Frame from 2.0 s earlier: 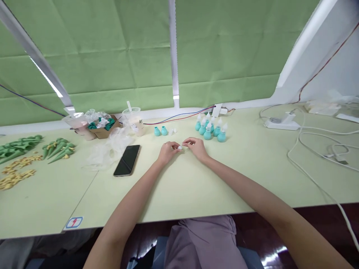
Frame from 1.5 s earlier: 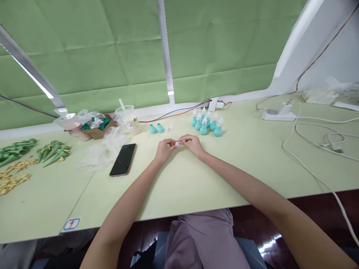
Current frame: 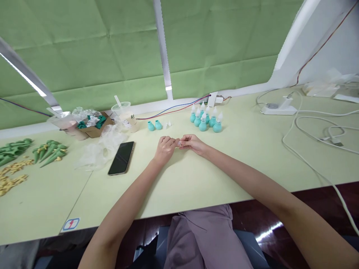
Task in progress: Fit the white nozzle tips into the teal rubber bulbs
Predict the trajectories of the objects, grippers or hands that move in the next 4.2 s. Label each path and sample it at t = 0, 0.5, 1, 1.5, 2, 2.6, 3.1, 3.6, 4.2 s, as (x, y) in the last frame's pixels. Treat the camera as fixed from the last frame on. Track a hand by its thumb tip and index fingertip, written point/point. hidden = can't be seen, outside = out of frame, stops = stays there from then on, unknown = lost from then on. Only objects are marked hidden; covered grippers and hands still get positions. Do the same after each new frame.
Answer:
white nozzle collar: (179, 143) (178, 138) (189, 134) hidden hidden hidden (179, 144) stops
white nozzle tip: (166, 126) (166, 126) (166, 126) (166, 126) (164, 123) (166, 134) stops
left hand: (178, 143)/(180, 141) (177, 139)/(178, 136) (165, 137)/(165, 133) (160, 137)/(162, 135) (160, 137)/(163, 136) (166, 137)/(166, 137) (165, 136)/(166, 137) (166, 135)/(164, 133) (169, 138)/(167, 135)
right hand: (179, 143)/(182, 142) (180, 136)/(176, 139) (191, 132)/(186, 133) (184, 128)/(180, 126) (164, 125)/(163, 124) (164, 133)/(165, 133) (179, 146)/(174, 142) (167, 133)/(163, 129) (178, 127)/(177, 127)

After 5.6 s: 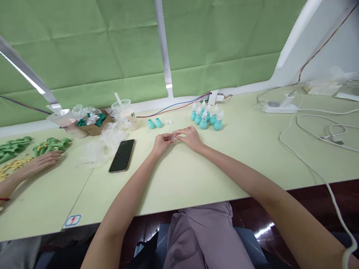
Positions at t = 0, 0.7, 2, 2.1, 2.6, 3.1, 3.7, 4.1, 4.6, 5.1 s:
left hand: (177, 141)/(176, 136) (175, 136)/(176, 133) (176, 136)/(178, 132) (177, 137)/(179, 133) (173, 132)/(172, 128) (168, 129)/(172, 130) (172, 131)/(175, 136) (176, 135)/(177, 132) (170, 137)/(174, 134) (171, 138)/(175, 135)
right hand: (176, 135)/(171, 132) (176, 134)/(173, 129) (176, 134)/(173, 133) (176, 134)/(174, 133) (174, 131)/(171, 128) (189, 133)/(187, 132) (178, 133)/(179, 131) (178, 132)/(180, 131) (176, 135)/(180, 134) (177, 136)/(179, 135)

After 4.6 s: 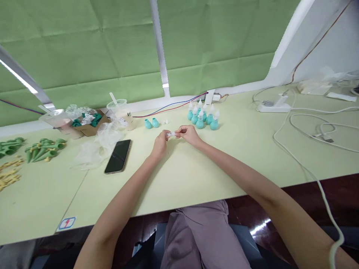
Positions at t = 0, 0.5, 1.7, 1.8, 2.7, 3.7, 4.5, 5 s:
teal rubber bulb: (148, 125) (148, 125) (146, 124) (146, 124) (168, 137) (169, 141) (168, 135) (172, 134)
white nozzle tip: (170, 135) (170, 136) (170, 138) (170, 139) (178, 134) (177, 139) (176, 128) (171, 123)
left hand: (167, 137)/(170, 134) (168, 138)/(171, 135) (149, 124)/(144, 122) (148, 124)/(145, 122) (172, 138)/(171, 136) (175, 142)/(174, 139) (173, 134)/(172, 129) (166, 129)/(169, 129)
right hand: (173, 135)/(176, 134) (173, 136)/(176, 135) (173, 135)/(170, 136) (173, 135)/(170, 135) (175, 133)/(175, 131) (175, 139)/(176, 139) (176, 131)/(175, 119) (168, 140)/(166, 132)

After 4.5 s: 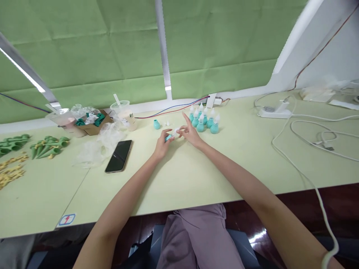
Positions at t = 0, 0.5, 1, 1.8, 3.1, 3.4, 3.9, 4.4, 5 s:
teal rubber bulb: (169, 137) (172, 137) (180, 133) (181, 131) (205, 132) stops
white nozzle collar: (173, 134) (172, 131) (180, 127) (181, 125) (207, 125) stops
white nozzle tip: (177, 131) (172, 126) (180, 122) (182, 120) (208, 120) stops
white nozzle collar: (168, 124) (168, 124) (168, 124) (168, 124) (168, 124) (168, 124) (168, 122) (169, 128) (164, 136)
left hand: (174, 136)/(173, 132) (167, 131)/(170, 131) (147, 129)/(153, 131) (154, 131)/(158, 134) (159, 135)/(162, 137) (159, 135)/(162, 137) (159, 136)/(161, 137) (161, 137)/(161, 134) (164, 135)/(164, 134)
right hand: (176, 134)/(177, 122) (169, 142)/(167, 134) (177, 135)/(177, 133) (179, 134)/(181, 132) (202, 132)/(208, 124) (195, 134)/(197, 130) (169, 125)/(167, 121) (168, 127)/(168, 127) (165, 137)/(165, 137)

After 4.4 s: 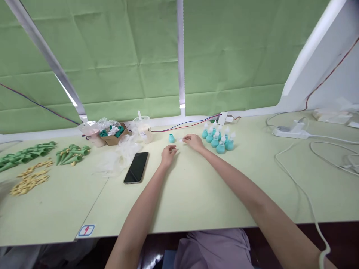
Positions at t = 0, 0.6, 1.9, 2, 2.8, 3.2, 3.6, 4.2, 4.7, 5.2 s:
white nozzle collar: (184, 141) (180, 149) (186, 152) (187, 153) (191, 153) (194, 152) (194, 153) (192, 150) stops
left hand: (176, 150)/(177, 147) (181, 148)/(180, 147) (190, 154)/(189, 151) (190, 154)/(189, 151) (191, 154)/(192, 154) (192, 153)/(194, 156) (193, 154)/(195, 156) (191, 152)/(193, 153) stops
right hand: (183, 141)/(183, 140) (181, 150)/(181, 150) (189, 150)/(189, 150) (190, 150)/(189, 150) (192, 153)/(190, 150) (193, 153)/(190, 148) (195, 155)/(192, 152) (195, 150)/(193, 148) stops

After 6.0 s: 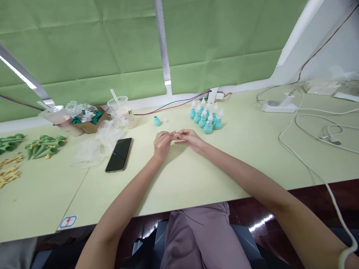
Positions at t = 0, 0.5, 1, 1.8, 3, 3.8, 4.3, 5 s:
white nozzle tip: (166, 120) (166, 120) (166, 120) (166, 120) (171, 129) (177, 136) stops
left hand: (175, 137)/(177, 137) (175, 135)/(175, 131) (165, 133)/(165, 129) (154, 133)/(157, 131) (168, 132)/(170, 129) (177, 136)/(178, 134) stops
right hand: (177, 135)/(177, 135) (177, 132)/(173, 134) (181, 131)/(180, 131) (174, 121)/(173, 119) (172, 130)/(169, 127) (179, 132)/(180, 133) stops

